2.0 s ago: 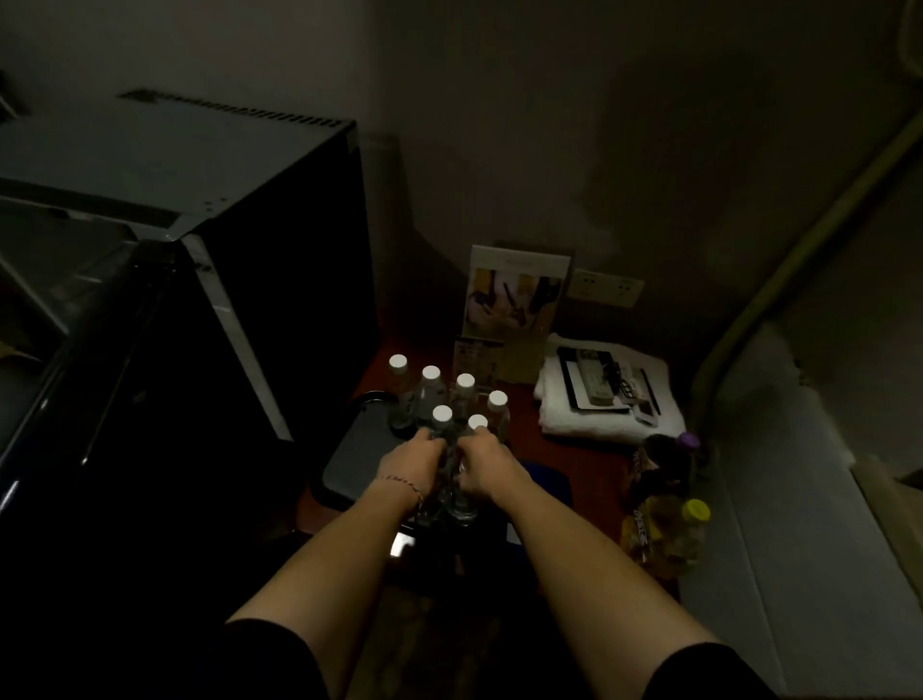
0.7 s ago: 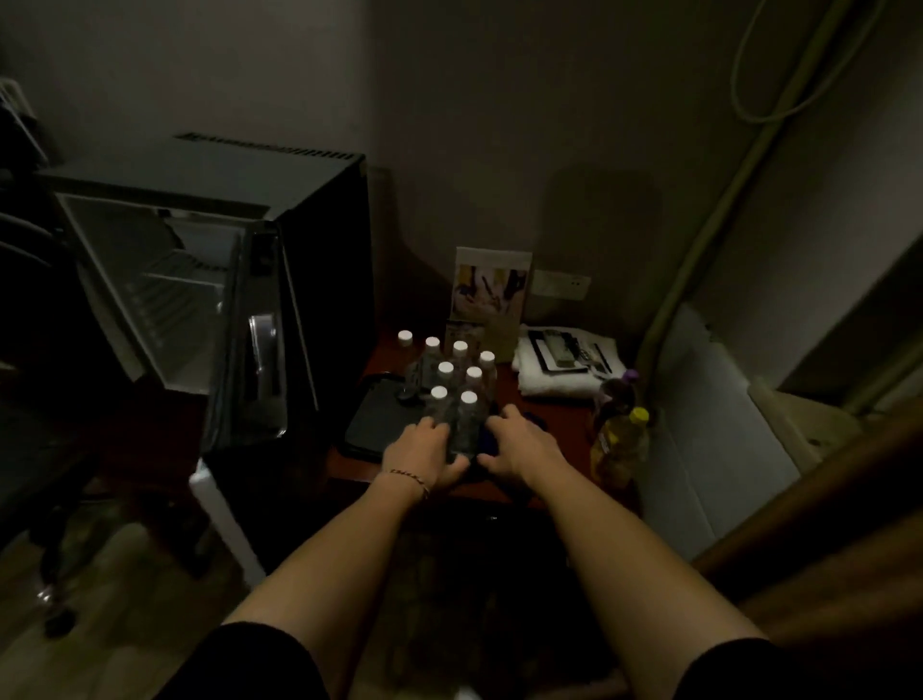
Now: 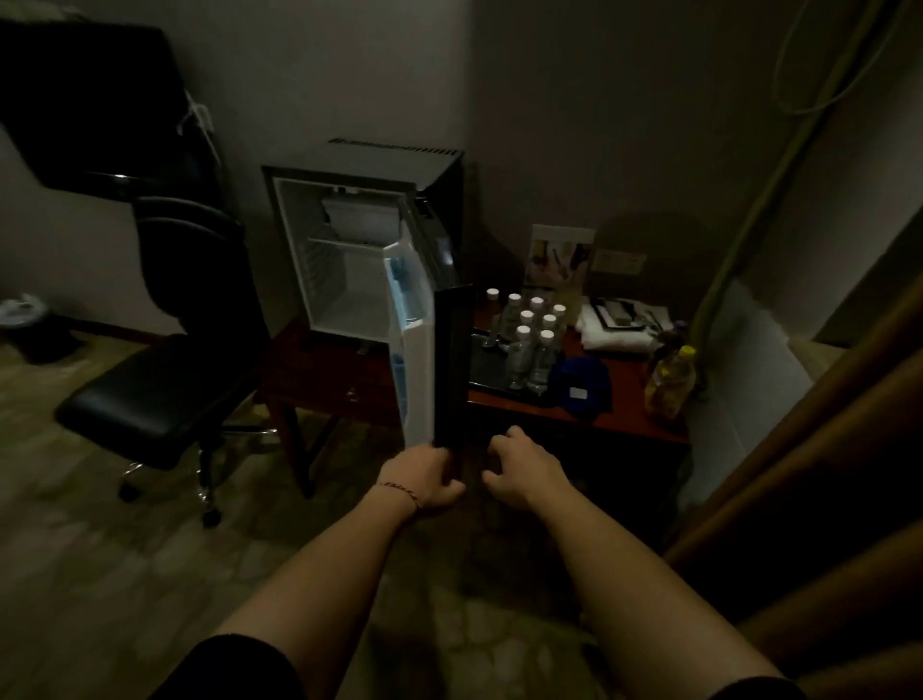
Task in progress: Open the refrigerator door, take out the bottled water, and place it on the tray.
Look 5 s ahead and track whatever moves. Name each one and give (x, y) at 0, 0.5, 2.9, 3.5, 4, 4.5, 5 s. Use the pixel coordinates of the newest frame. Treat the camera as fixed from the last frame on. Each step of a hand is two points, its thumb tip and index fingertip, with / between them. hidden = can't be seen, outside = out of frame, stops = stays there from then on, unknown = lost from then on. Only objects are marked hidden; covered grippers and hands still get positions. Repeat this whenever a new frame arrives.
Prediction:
clear water bottle with white cap: hidden hidden hidden (337, 312) (289, 331) (292, 418) (409, 485)
clear water bottle with white cap: hidden hidden hidden (360, 310) (320, 332) (323, 417) (461, 493)
left hand: (465, 479)/(450, 469) (320, 420)/(309, 412) (385, 265)/(390, 267) (350, 292)/(344, 288) (309, 308)/(304, 301) (321, 389)/(324, 375) (444, 453)/(439, 440)
right hand: (480, 473)/(486, 453) (328, 423)/(334, 411) (392, 269)/(402, 268) (358, 289)/(367, 289) (321, 307)/(333, 304) (330, 379)/(342, 374) (464, 447)/(476, 435)

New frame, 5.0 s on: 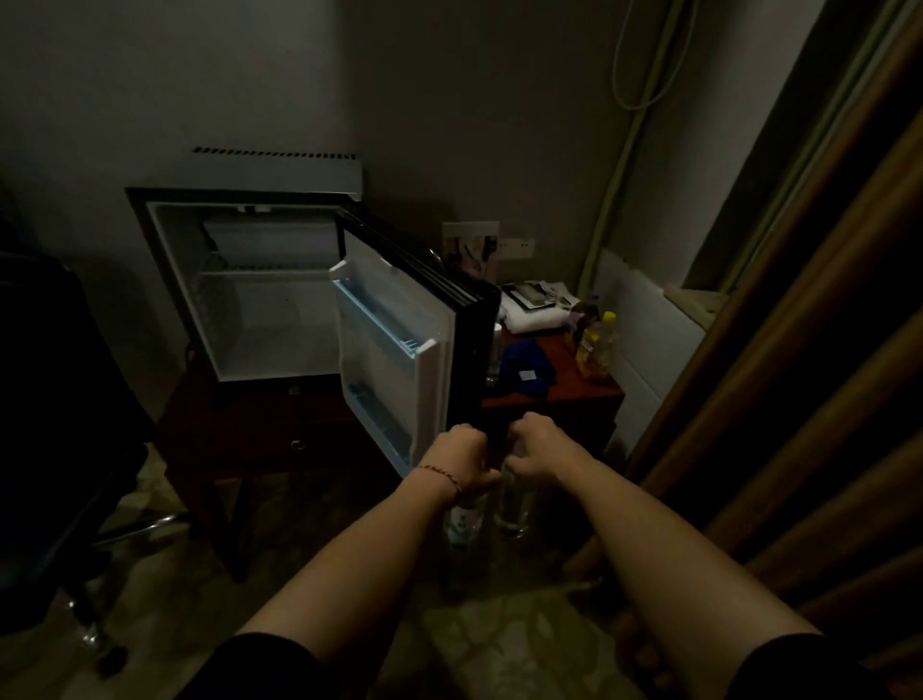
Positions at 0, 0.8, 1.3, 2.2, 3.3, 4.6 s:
clear water bottle with white cap: (466, 515) (546, 403) (469, 344) (432, 347) stops
clear water bottle with white cap: (515, 502) (574, 391) (491, 333) (452, 338) stops
clear water bottle with white cap: hidden (420, 322) (420, 322) (420, 322) (421, 331) (444, 290)
clear water bottle with white cap: hidden (469, 309) (469, 309) (469, 309) (469, 309) (496, 276)
left hand: (499, 469)/(483, 459) (557, 371)/(545, 368) (472, 320)/(458, 319) (432, 325)/(420, 320) (431, 304)/(428, 288) (460, 263)/(455, 254)
right hand: (506, 457)/(509, 442) (560, 365)/(558, 358) (483, 312)/(481, 309) (442, 324)/(435, 323) (468, 297)/(462, 289) (494, 267)/(489, 257)

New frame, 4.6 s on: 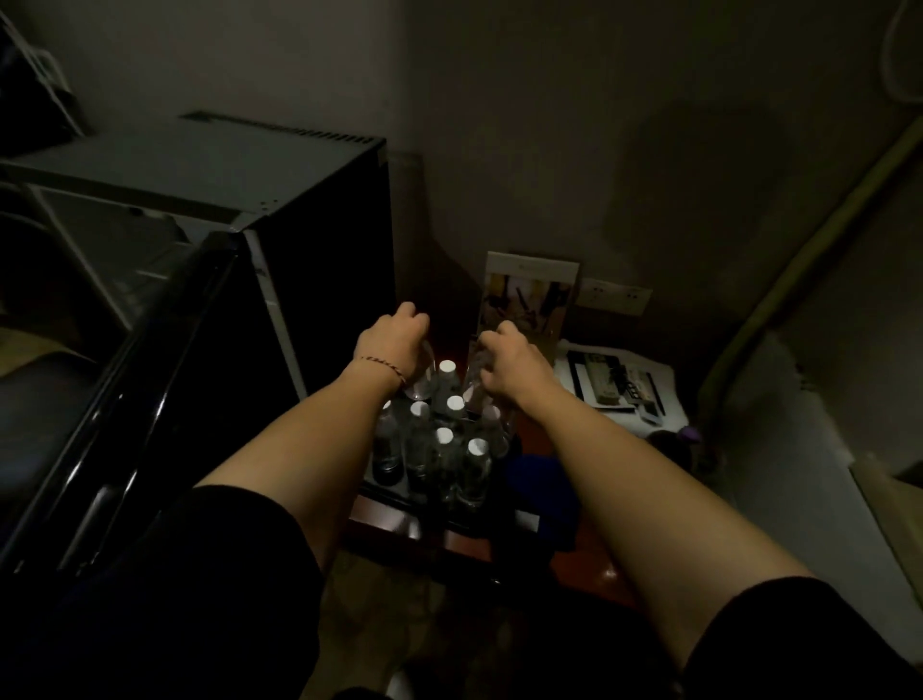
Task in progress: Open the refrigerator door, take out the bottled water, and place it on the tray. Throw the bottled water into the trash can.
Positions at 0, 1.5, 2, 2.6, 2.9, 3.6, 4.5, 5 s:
clear water bottle with white cap: (418, 369) outside outside outside outside outside outside outside
clear water bottle with white cap: (479, 384) outside outside outside outside outside outside outside
left hand: (423, 348)/(422, 330) outside outside outside outside outside outside outside
right hand: (480, 369)/(481, 348) outside outside outside outside outside outside outside

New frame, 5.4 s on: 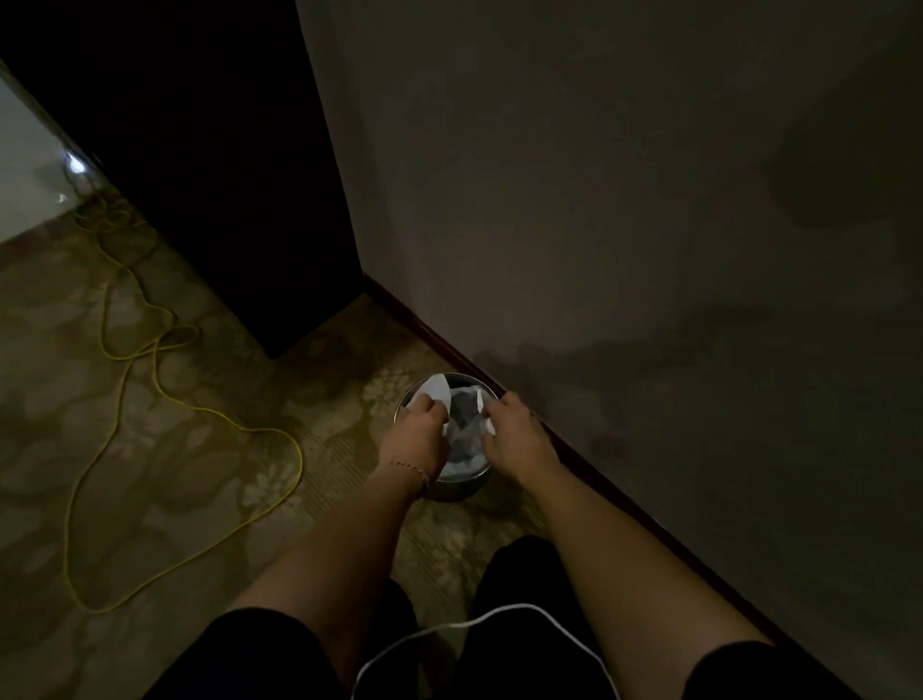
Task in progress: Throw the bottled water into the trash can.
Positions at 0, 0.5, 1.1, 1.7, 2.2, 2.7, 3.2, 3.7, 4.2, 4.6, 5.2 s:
left hand: (442, 435)/(445, 409) (444, 456)/(438, 410) unknown
right hand: (483, 432)/(483, 406) (491, 456)/(496, 423) unknown

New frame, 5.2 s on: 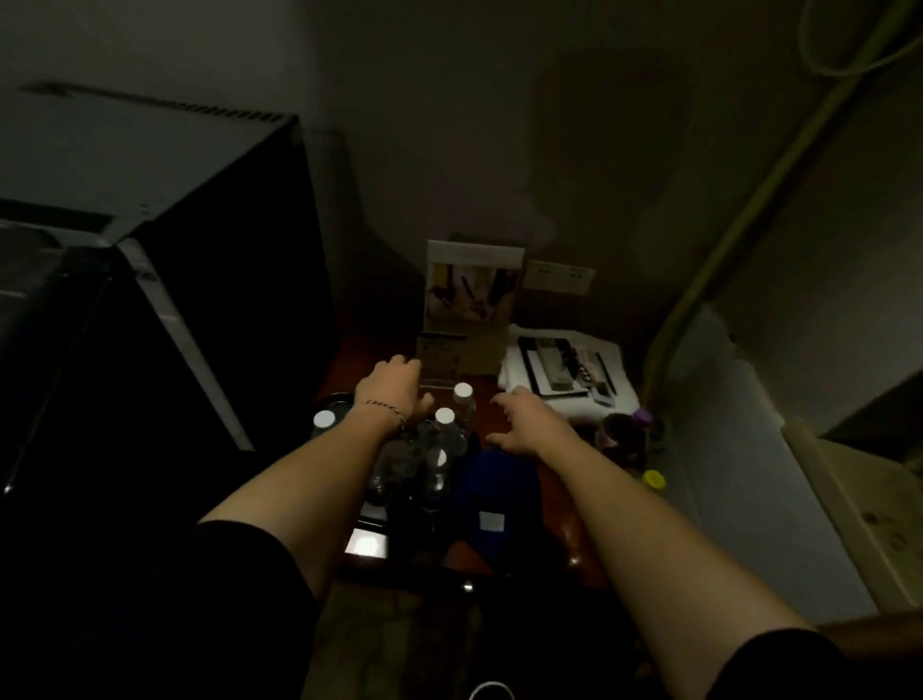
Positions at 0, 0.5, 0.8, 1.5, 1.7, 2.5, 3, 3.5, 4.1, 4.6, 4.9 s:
clear water bottle with white cap: (447, 440) (447, 440) (447, 440) (448, 438) (456, 431) (501, 537) outside outside outside outside outside
clear water bottle with white cap: (463, 413) (463, 413) (464, 420) (479, 425) (485, 424) (554, 554) outside outside outside outside outside
left hand: (432, 395)/(419, 377) (426, 410)/(422, 389) (424, 428)/(425, 398) (457, 419)/(453, 398) (461, 414)/(461, 389) (506, 540)/(506, 497) outside outside outside outside outside
right hand: (486, 438)/(491, 404) (468, 412)/(450, 386) (468, 413)/(456, 401) (487, 407)/(476, 397) (487, 405)/(477, 393) (558, 540)/(550, 510) outside outside outside outside outside

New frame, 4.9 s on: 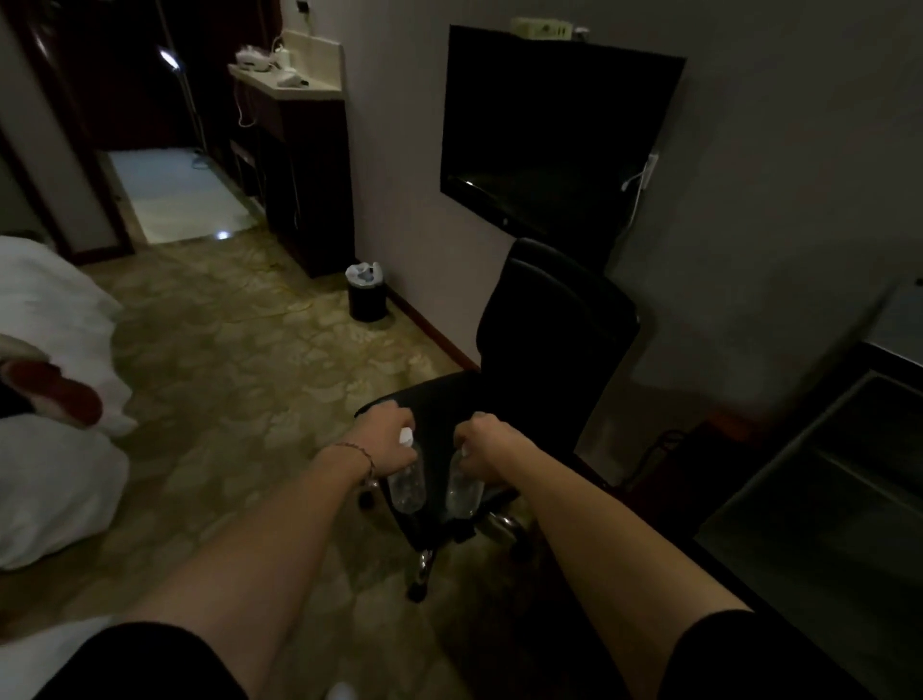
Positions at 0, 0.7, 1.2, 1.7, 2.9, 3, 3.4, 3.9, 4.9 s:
clear water bottle with white cap: (407, 476) (335, 285) (309, 224) (313, 188) (354, 238) (356, 248) (359, 263) hidden hidden
clear water bottle with white cap: (464, 483) (377, 294) (353, 234) (341, 199) (362, 237) (363, 248) (365, 263) hidden hidden
left hand: (415, 452)/(412, 435) (337, 271)/(336, 267) (312, 214)/(312, 209) (316, 183)/(317, 180) (352, 237)/(355, 235) (354, 247)/(358, 245) (359, 262)/(362, 259) (359, 218)/(358, 214) (400, 166)/(410, 168)
right hand: (465, 464)/(455, 443) (375, 277)/(374, 278) (349, 221)/(349, 223) (341, 192)/(340, 194) (363, 235)/(364, 235) (364, 246)/(366, 245) (365, 261)/(367, 260) (367, 219)/(370, 219) (402, 176)/(418, 178)

